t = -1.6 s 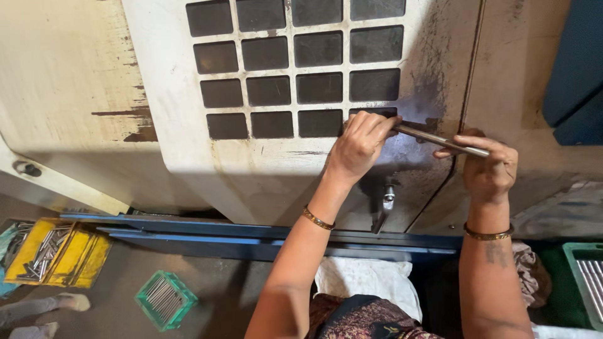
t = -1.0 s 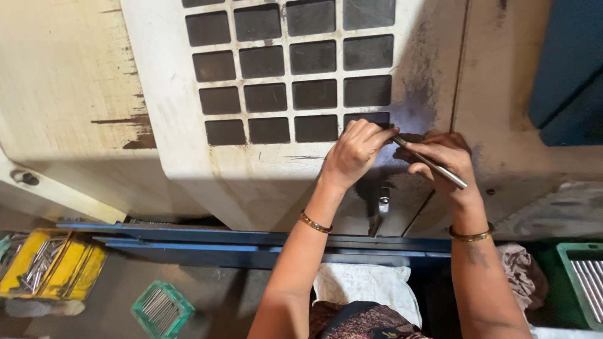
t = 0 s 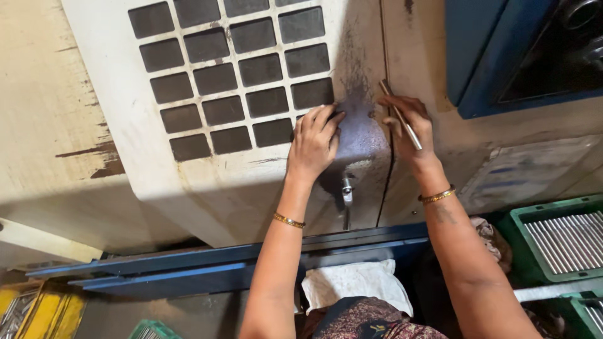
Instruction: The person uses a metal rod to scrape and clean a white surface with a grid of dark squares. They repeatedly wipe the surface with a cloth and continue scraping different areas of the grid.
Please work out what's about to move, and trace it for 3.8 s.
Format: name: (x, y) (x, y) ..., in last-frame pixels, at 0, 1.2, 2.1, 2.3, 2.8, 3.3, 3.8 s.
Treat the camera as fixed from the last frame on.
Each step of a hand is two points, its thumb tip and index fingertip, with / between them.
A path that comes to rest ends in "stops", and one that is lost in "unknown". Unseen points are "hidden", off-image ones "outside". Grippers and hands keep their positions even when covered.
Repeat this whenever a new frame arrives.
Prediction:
steel rod: (400, 115) (406, 114) (401, 122) (401, 121) (368, 232) (359, 246) (354, 242)
left hand: (336, 132)/(341, 114) (362, 179)/(368, 151) (354, 185)/(362, 158) (358, 183)/(362, 156) (353, 249)/(356, 220) (323, 256)/(340, 251) (309, 248)/(326, 245)
right hand: (379, 116)/(386, 96) (390, 108)/(391, 101) (387, 116)/(385, 106) (386, 115)/(384, 105) (383, 216)/(361, 232) (401, 227)/(363, 236) (400, 222)/(367, 228)

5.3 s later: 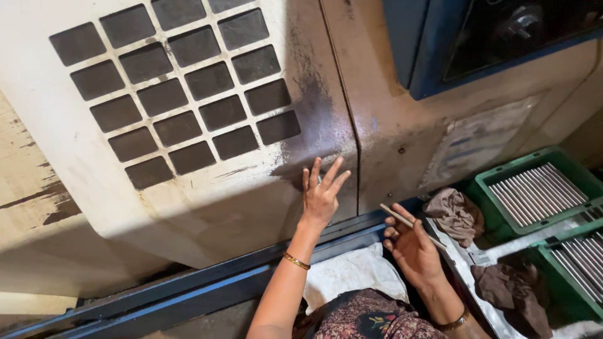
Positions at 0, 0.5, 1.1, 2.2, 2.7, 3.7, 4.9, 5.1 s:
steel rod: (412, 226) (398, 231) (358, 117) (337, 125) (333, 128) (338, 125) (353, 127) (355, 130)
white sliding machine door with window grid: (207, 135) (207, 135) (207, 135) (207, 135) (207, 135) (207, 135) (88, 172) (59, 184)
left hand: (331, 186)/(348, 172) (330, 188)/(347, 175) (330, 187)/(340, 170) (241, 116)/(222, 87) (240, 118)/(222, 89) (336, 183)/(334, 153) (244, 211)/(232, 185) (212, 167)/(198, 146)
right hand: (420, 220)/(395, 207) (401, 225)/(381, 212) (343, 124)/(344, 101) (320, 132)/(326, 112) (315, 132)/(320, 113) (323, 132)/(322, 112) (341, 129)/(336, 112) (342, 132)/(339, 116)

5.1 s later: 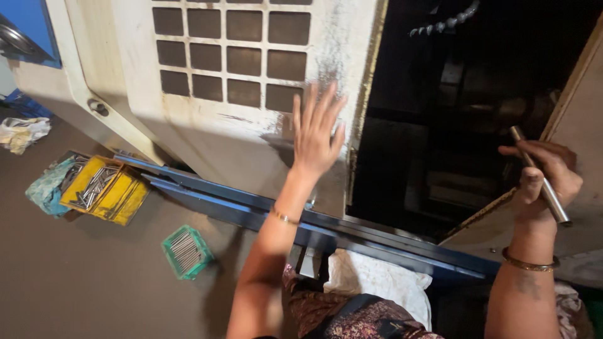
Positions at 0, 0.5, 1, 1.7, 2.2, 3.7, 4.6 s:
steel rod: (540, 176) (499, 159) (382, 137) (399, 117) (391, 113) (368, 112) (367, 112)
steel rod: hidden (358, 99) (358, 99) (384, 128) (377, 127) (366, 121) (364, 124)
white sliding machine door with window grid: (224, 75) (199, 75) (193, 95) stops
left hand: (342, 124)/(343, 97) (330, 91)/(315, 54) (326, 109)/(314, 72) (331, 119)/(319, 82) (335, 121)/(322, 85) (338, 114)/(321, 83) (317, 112)/(302, 80)
right hand: (524, 172)/(524, 147) (502, 149)/(468, 123) (384, 105)/(378, 96) (429, 99)/(398, 106) (410, 90)/(388, 103) (359, 108)/(400, 96) (353, 116)/(393, 101)

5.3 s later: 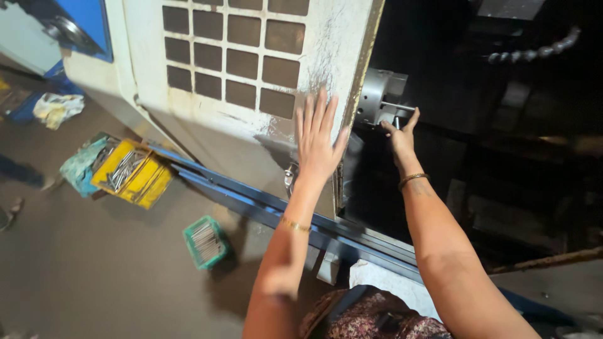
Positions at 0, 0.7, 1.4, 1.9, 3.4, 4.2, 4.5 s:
steel rod: (398, 106) (416, 105) (416, 105) hidden hidden hidden hidden
steel rod: (397, 122) (529, 227) outside (591, 295) outside outside hidden
white sliding machine door with window grid: (224, 75) (231, 77) (238, 72) (251, 76) (278, 82) (282, 87) (282, 87)
left hand: (347, 130)/(334, 96) (301, 184)/(293, 172) (301, 176)/(294, 169) (318, 190)/(310, 177) (329, 183)/(324, 176) (311, 184)/(305, 181) (308, 188)/(302, 186)
right hand: (377, 114)/(423, 94) (511, 226)/(513, 211) outside (565, 288)/(593, 256) outside outside (524, 330)/(553, 326)

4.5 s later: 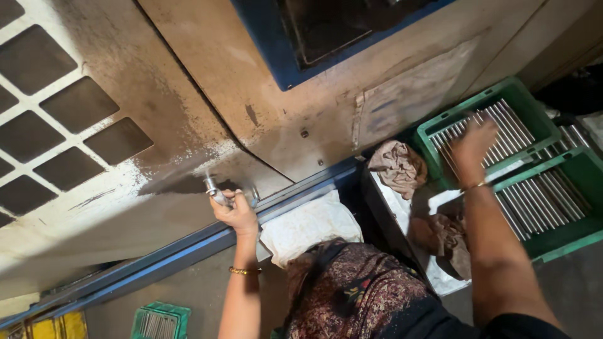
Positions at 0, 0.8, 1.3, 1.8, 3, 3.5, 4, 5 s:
light beige rag: (399, 168) (391, 172) (377, 196) (346, 180) (367, 188) (422, 173) (398, 165) (398, 165)
dark brown rag: (445, 243) (445, 243) (445, 243) (445, 243) (445, 243) (445, 243) (446, 230) (385, 216)
left hand: (236, 189)/(230, 192) (324, 197)/(307, 182) (361, 177)/(382, 169) (338, 158)/(352, 147) (362, 166)/(376, 162) (374, 213)/(374, 192) (372, 217)/(374, 201) (364, 199)/(369, 195)
right hand: (457, 132)/(469, 113) (404, 170)/(399, 162) (363, 184)/(364, 169) (359, 196)/(356, 173) (403, 176)/(402, 153) (415, 152)/(408, 151) (423, 212)/(434, 201) (507, 205)/(512, 206)

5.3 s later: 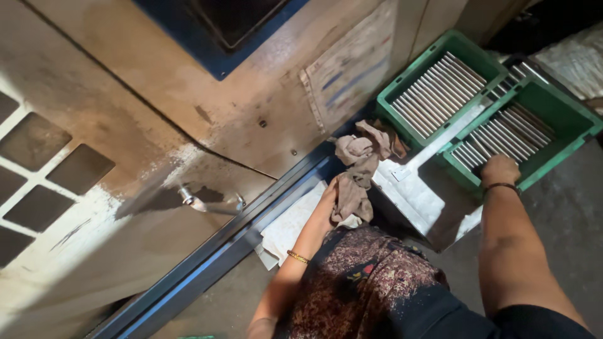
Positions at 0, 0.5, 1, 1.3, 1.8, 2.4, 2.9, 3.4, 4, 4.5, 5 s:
steel rod: hidden (476, 147) (359, 133) hidden hidden hidden (463, 150) hidden hidden (332, 161) (285, 186)
dark brown rag: (354, 192) (351, 180) (384, 154) (363, 162) (366, 158) (382, 194) (367, 184) (407, 190) (420, 191) (415, 185) (415, 185)
left hand: (342, 181)/(350, 175) (342, 167)/(353, 164) (372, 145)/(377, 138) (347, 147)/(347, 141) (353, 150)/(351, 139) (385, 192)/(378, 181) (367, 176)/(360, 179) (380, 185)/(385, 185) (367, 194)/(367, 186) (338, 206)/(312, 170) (298, 226)/(302, 218)
right hand: (488, 159)/(494, 157) (488, 149)/(493, 154) (402, 165)/(401, 167) (364, 192)/(361, 185) (383, 177)/(377, 180) (383, 170)/(375, 166) (467, 125)/(459, 129) (402, 194)/(412, 177) (423, 157)/(425, 130) (331, 151)/(326, 126) (290, 180)/(277, 150)

